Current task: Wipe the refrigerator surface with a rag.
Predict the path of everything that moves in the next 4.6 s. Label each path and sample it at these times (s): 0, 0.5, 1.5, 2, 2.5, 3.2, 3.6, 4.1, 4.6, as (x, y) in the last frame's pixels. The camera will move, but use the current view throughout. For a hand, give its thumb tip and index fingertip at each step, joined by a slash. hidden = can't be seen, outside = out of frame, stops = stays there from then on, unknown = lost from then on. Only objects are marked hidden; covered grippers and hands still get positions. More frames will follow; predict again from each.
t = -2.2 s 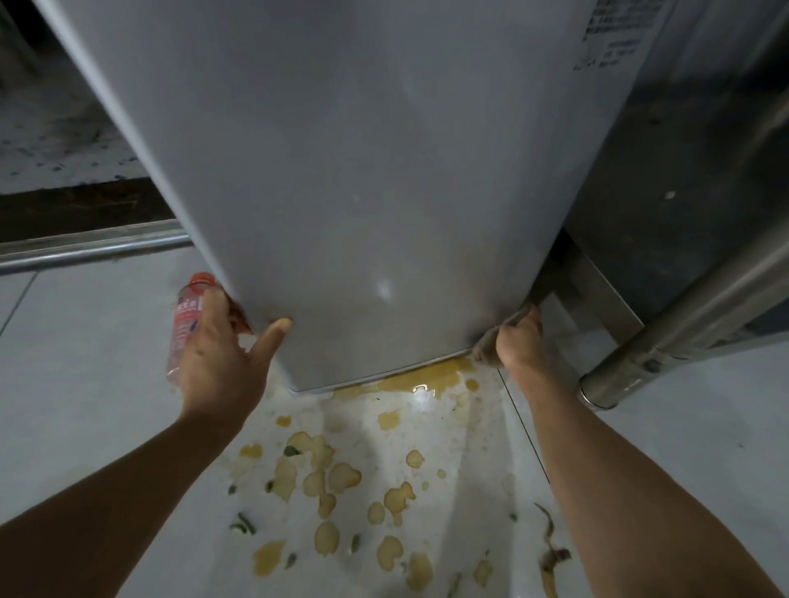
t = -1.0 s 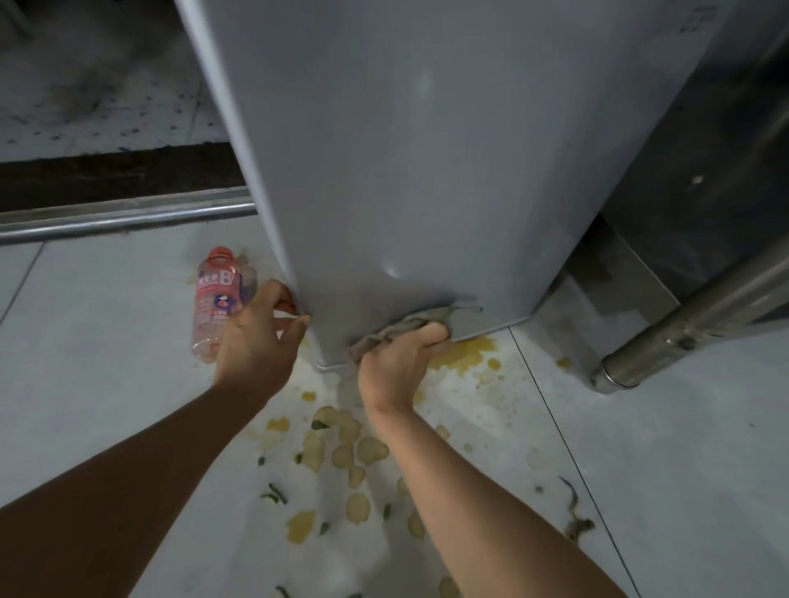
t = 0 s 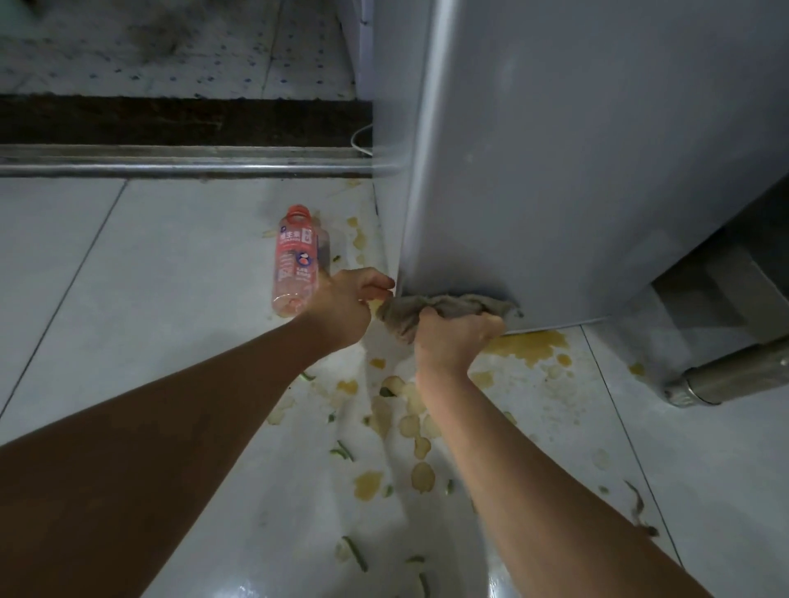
grey-brown rag: (438, 309) (397, 308) (447, 341) (512, 334) (576, 328) (604, 318) (666, 269) outside outside
left hand: (350, 305)/(389, 287) (319, 307)/(355, 287) (426, 281)/(392, 272) (423, 277)/(393, 264) (422, 280)/(396, 268) (422, 284)/(395, 262) (421, 258)/(397, 263) (452, 163)/(419, 176) outside
right hand: (425, 313)/(468, 306) (392, 311)/(423, 318) (471, 337)/(481, 338) unknown

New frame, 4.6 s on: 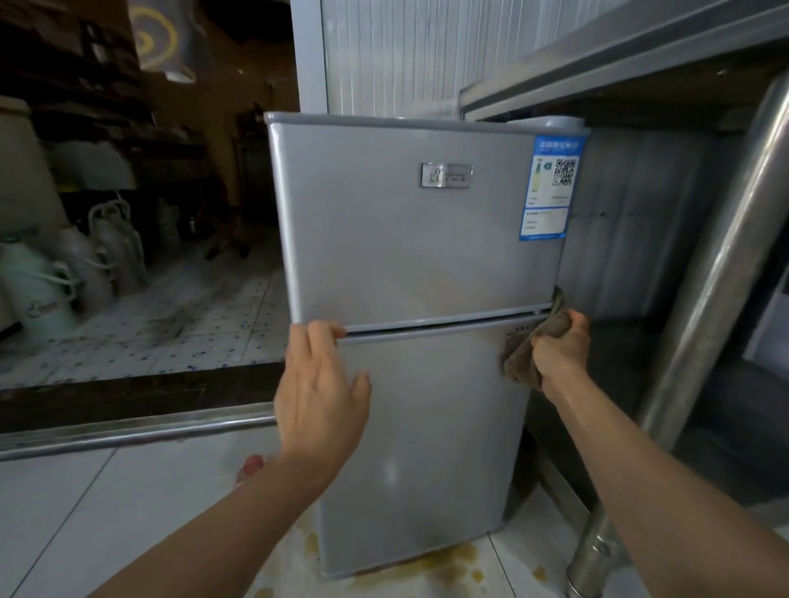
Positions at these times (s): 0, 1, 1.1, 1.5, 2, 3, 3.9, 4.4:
grey-brown rag: (533, 345) (559, 268) (563, 251) (573, 192) (581, 110) (387, 103) outside outside
left hand: (365, 369)/(342, 333) (486, 201)/(524, 113) (485, 205)/(525, 113) (477, 210)/(521, 117) (430, 156)/(458, 103) (212, 113)/(249, 90) outside outside
right hand: (543, 335)/(553, 311) (552, 260)/(571, 223) (556, 243)/(575, 206) (573, 172)/(593, 137) (558, 157)/(555, 102) (363, 133)/(337, 109) outside outside

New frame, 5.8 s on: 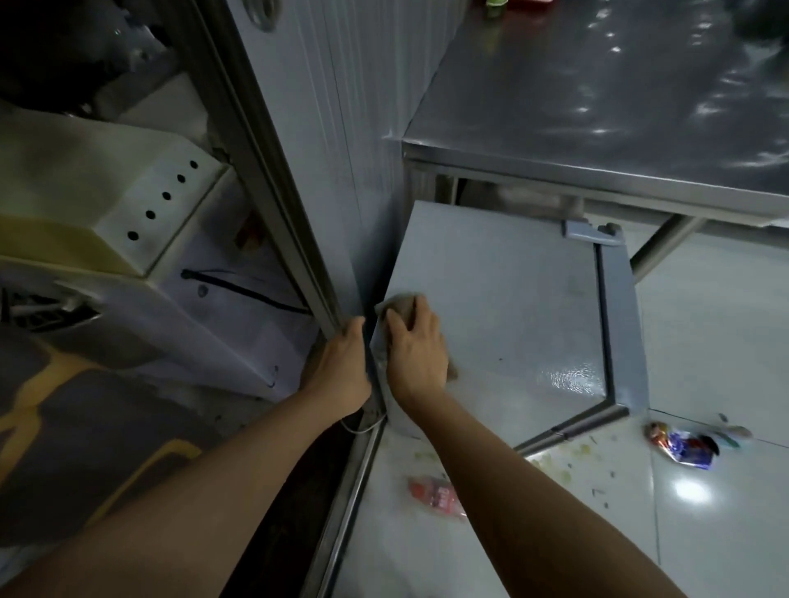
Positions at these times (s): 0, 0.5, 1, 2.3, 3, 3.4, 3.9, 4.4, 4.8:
grey-brown rag: (404, 323) (502, 355) (646, 367) (520, 378) (452, 369) (412, 369) (395, 360) (403, 387) (434, 390)
left hand: (367, 367)/(362, 313) (389, 359)/(406, 335) (407, 377)/(422, 345) (398, 361)/(400, 339) (384, 367)/(369, 348) (366, 367)/(365, 356) (356, 371)/(351, 355) (358, 382)/(355, 360) (380, 382)/(377, 359)
right hand: (393, 333)/(391, 305) (507, 382)/(499, 359) (613, 403)/(641, 360) (502, 386)/(503, 358) (441, 382)/(431, 362) (411, 387)/(393, 366) (392, 381)/(382, 360) (400, 409)/(384, 392) (432, 406)/(415, 392)

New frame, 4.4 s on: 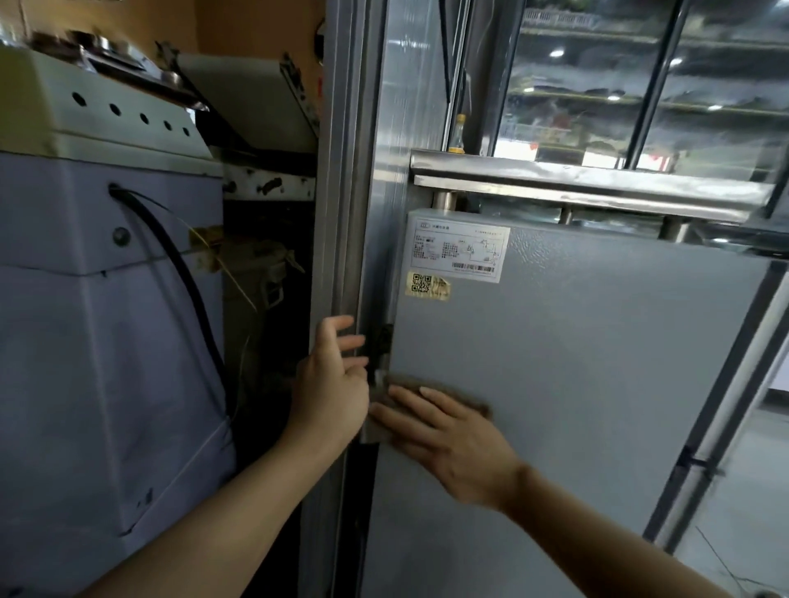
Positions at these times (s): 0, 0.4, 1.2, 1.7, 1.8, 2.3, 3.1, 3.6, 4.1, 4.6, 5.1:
grey-brown rag: (422, 401) (490, 354) (614, 338) (697, 339) (734, 262) (788, 267) (732, 378) (732, 370) (682, 402) (570, 432) (498, 448)
left hand: (352, 367)/(352, 319) (394, 355)/(396, 303) (428, 366)/(390, 304) (430, 371)/(386, 305) (431, 373)/(388, 304) (428, 377)/(388, 308) (425, 370)/(386, 308) (412, 431)/(376, 368) (413, 437)/(376, 370) (401, 437)/(381, 369) (395, 457)/(384, 399)
right hand: (417, 446)/(384, 422) (487, 398)/(457, 366) (616, 369)/(587, 329) (673, 365)/(696, 314) (718, 295)/(739, 246) (768, 290)/outside (707, 374)/(776, 347) (703, 384)/(755, 349) (662, 434)/(682, 382) (567, 462)/(546, 422) (503, 484)/(465, 451)

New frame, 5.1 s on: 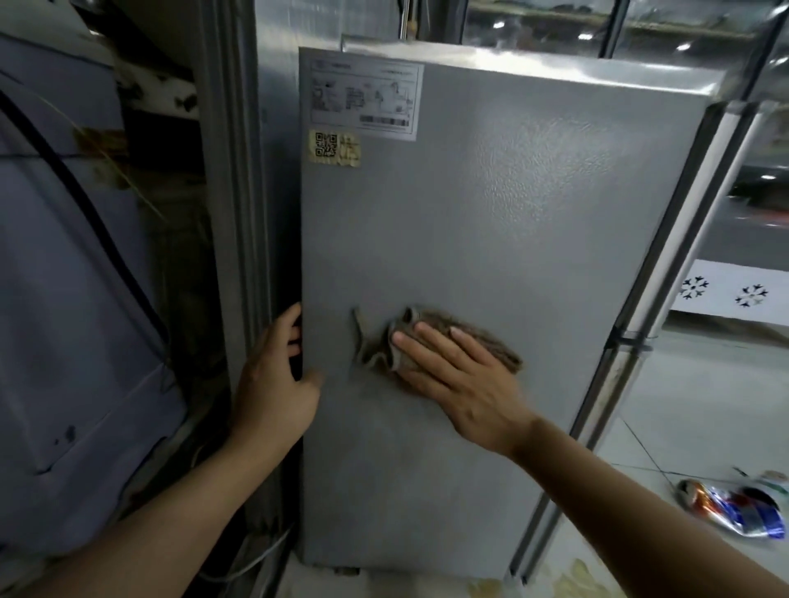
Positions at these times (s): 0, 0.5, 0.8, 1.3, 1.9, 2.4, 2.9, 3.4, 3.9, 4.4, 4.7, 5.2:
grey-brown rag: (429, 343) (379, 362) (350, 254) (334, 293) (415, 323) (474, 360) (495, 418) (558, 408) (584, 417) (603, 393) (567, 493) (529, 470)
left hand: (321, 360)/(305, 300) (297, 388)/(312, 343) (278, 409)/(293, 360) (273, 446)/(267, 399) (319, 434)/(310, 386) (328, 438)/(305, 385) (341, 436)/(305, 386) (341, 437)/(298, 386) (335, 437)/(300, 386) (328, 457)/(300, 403) (332, 465)/(301, 415) (331, 474)/(299, 415)
right hand: (434, 378)/(394, 349) (389, 394)/(343, 374) (330, 295)/(306, 249) (311, 332)/(291, 298) (411, 346)/(385, 315) (480, 385)/(444, 358) (519, 447)/(474, 415) (568, 439)/(549, 388) (574, 454)/(597, 412) (599, 399)/(636, 371) (545, 501)/(568, 467) (526, 505)/(521, 460)

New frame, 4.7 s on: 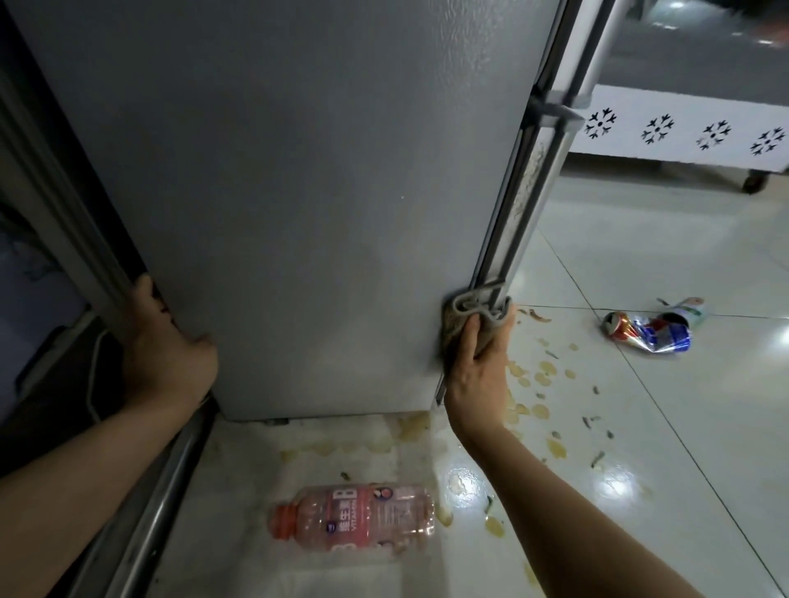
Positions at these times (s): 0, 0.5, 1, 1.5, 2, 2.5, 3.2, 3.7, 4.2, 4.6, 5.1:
grey-brown rag: (475, 321) (443, 308) (443, 313) (425, 340) (428, 298) (343, 281) (276, 349) (235, 347) (245, 377) (265, 393) (299, 399)
left hand: (213, 324)/(153, 268) (214, 333)/(154, 270) (209, 334)/(153, 269) (212, 333)/(152, 270) (212, 333)/(150, 272) (208, 337)/(163, 279) (203, 352)/(177, 300) (183, 392)/(173, 351) (182, 413)/(182, 375) (212, 412)/(212, 369) (217, 414)/(214, 367)
right hand: (452, 332)/(477, 294) (442, 342)/(432, 296) (406, 345)/(396, 342) (437, 364)/(407, 341) (424, 327)/(405, 296) (347, 313)/(305, 283) (280, 372)/(239, 361) (232, 379)/(191, 358) (239, 398)/(207, 382) (257, 420)/(225, 407) (304, 421)/(277, 410)

